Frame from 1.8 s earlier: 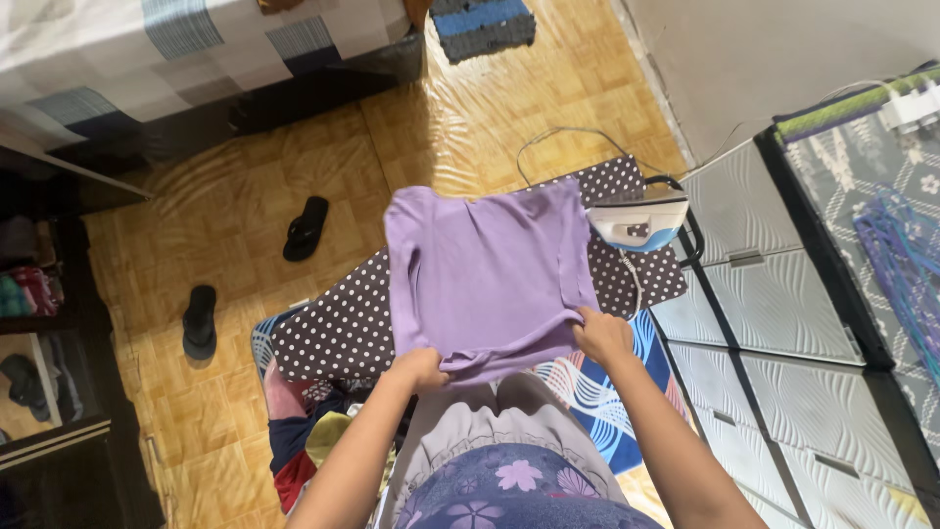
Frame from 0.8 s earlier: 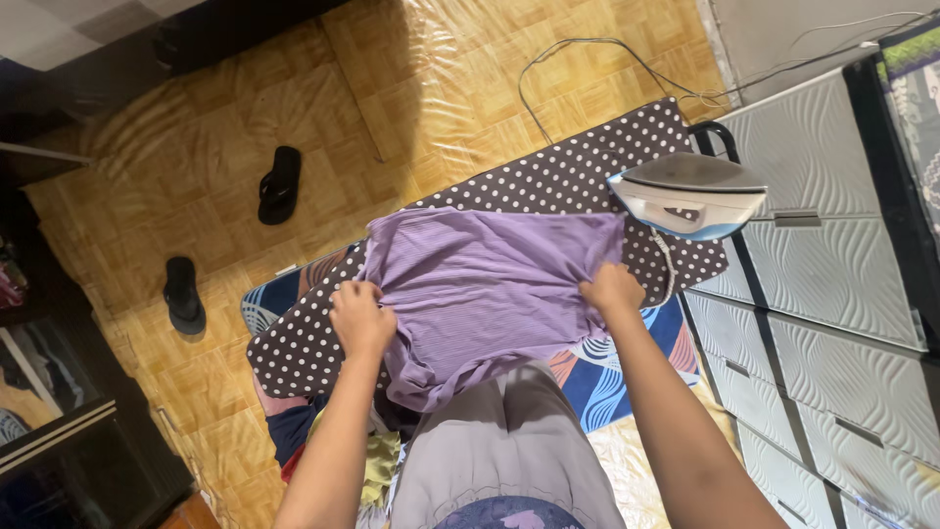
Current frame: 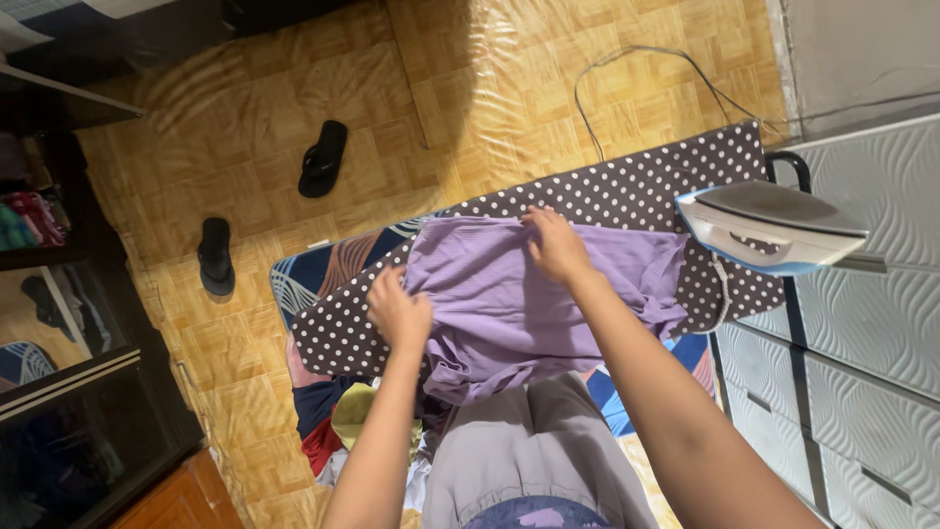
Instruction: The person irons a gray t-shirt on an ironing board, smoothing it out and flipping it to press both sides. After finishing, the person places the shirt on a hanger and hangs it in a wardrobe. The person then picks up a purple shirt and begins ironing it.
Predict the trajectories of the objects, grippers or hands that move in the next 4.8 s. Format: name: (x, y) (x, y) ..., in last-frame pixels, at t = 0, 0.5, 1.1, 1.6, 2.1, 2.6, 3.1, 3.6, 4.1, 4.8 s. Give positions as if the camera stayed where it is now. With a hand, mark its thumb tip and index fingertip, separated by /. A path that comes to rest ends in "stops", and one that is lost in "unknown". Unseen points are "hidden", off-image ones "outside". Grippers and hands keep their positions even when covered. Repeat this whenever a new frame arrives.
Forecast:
purple shirt: (526, 301) (540, 300) (594, 361) outside (640, 399) (555, 310) (557, 312) (555, 306) (534, 316) (530, 305)
left hand: (417, 293)/(401, 269) (454, 253)/(450, 237) (475, 343)/(464, 338) outside (471, 390)/(458, 392) (442, 275)/(432, 265) (428, 320)/(406, 311) (418, 362)/(413, 365) (390, 365)/(372, 367) (413, 374)/(404, 384)
right hand: (532, 240)/(525, 216) (647, 250)/(690, 245) (755, 311)/(753, 293) (930, 437)/(928, 416) (821, 315)/(820, 308) (671, 218)/(674, 212) (687, 269)/(700, 249) (672, 319)/(685, 296) (690, 331)/(711, 313) (681, 331)/(697, 320)

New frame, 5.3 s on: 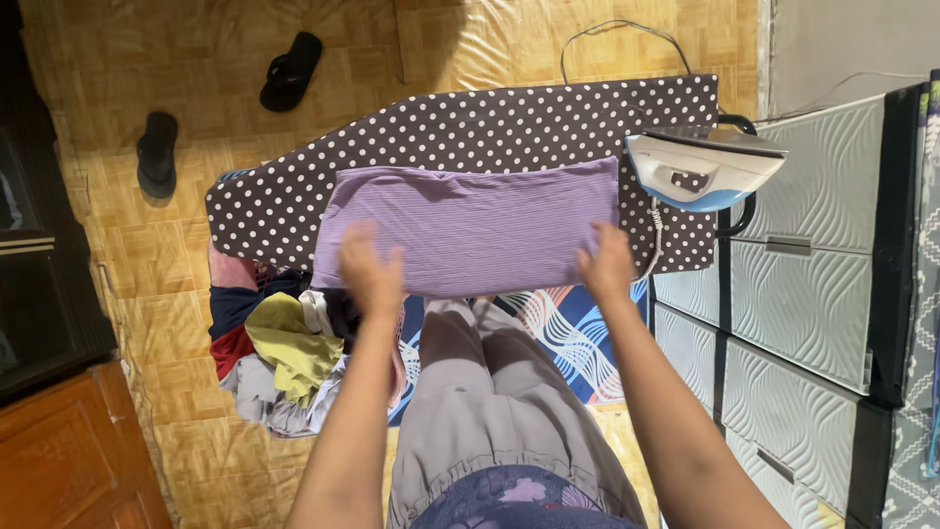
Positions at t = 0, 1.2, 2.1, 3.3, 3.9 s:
white and blue iron: (701, 170) (642, 214) (584, 216) (611, 223) (609, 223)
left hand: (399, 254)/(372, 226) (484, 222)/(489, 186) (525, 229)/(514, 178) stops
right hand: (577, 250)/(594, 218) (622, 237)/(623, 242) (570, 240)/(600, 208) (608, 238)/(633, 210) (606, 239)/(630, 214)

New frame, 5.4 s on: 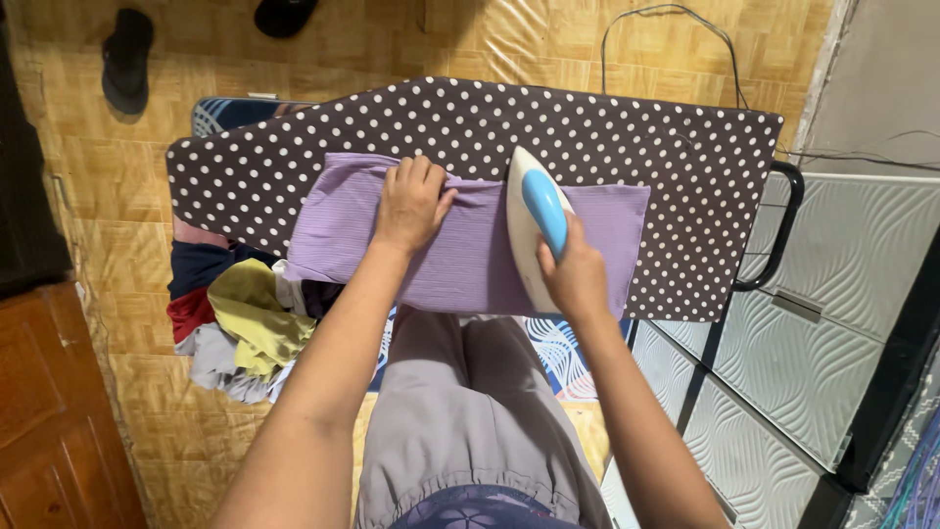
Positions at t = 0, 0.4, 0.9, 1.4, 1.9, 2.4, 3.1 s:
white and blue iron: (539, 225) (565, 257) (506, 226) (558, 229) (528, 220) (471, 275) (524, 268)
left hand: (456, 194)/(442, 179) (455, 177)/(442, 168) (434, 171)/(442, 160) (439, 166)/(439, 161) (441, 163)/(441, 158) (440, 159)/(439, 155) (469, 249)/(481, 222)
right hand: (542, 244)/(566, 215) (571, 274)/(578, 257) (501, 251)/(509, 227) (559, 245)/(566, 230) (530, 239)/(526, 210) (473, 309)/(475, 290) (516, 277)/(530, 277)

